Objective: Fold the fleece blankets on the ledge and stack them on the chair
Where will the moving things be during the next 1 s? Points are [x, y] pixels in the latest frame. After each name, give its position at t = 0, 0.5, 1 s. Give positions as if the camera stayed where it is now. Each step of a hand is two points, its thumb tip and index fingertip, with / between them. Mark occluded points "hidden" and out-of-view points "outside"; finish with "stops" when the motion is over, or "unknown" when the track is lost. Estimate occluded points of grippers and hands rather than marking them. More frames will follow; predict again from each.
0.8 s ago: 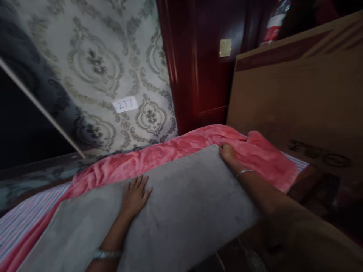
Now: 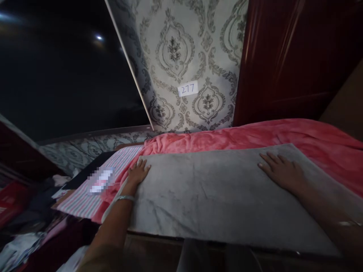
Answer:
gray fleece blanket: [207, 193] [202, 185] [200, 186]
left hand: [149, 166]/[145, 160] [154, 175]/[152, 165] [134, 191]/[135, 179]
right hand: [259, 163]/[259, 154] [279, 169]/[281, 159] unknown

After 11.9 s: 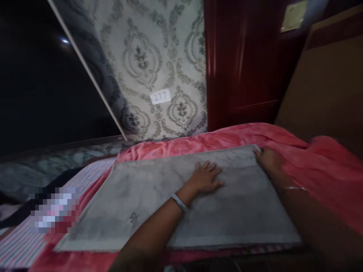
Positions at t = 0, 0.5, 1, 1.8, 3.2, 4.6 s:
gray fleece blanket: [179, 196] [190, 199] [184, 199] [213, 190] stops
left hand: [222, 183]/[220, 168] [116, 180]/[116, 174] [108, 186]/[107, 187] unknown
right hand: [254, 150]/[258, 152] [254, 148]/[259, 151] [226, 178]/[225, 168] [214, 196]/[210, 183] [215, 194]/[211, 182] [184, 166]/[181, 156]

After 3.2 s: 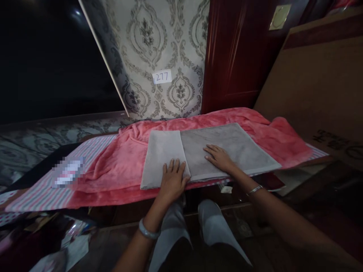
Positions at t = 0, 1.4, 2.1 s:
left hand: [188, 177]/[184, 164] [185, 181]/[190, 168] [167, 150]/[172, 147]
right hand: [206, 156]/[203, 149] [181, 139]/[179, 132] [165, 148]/[165, 140]

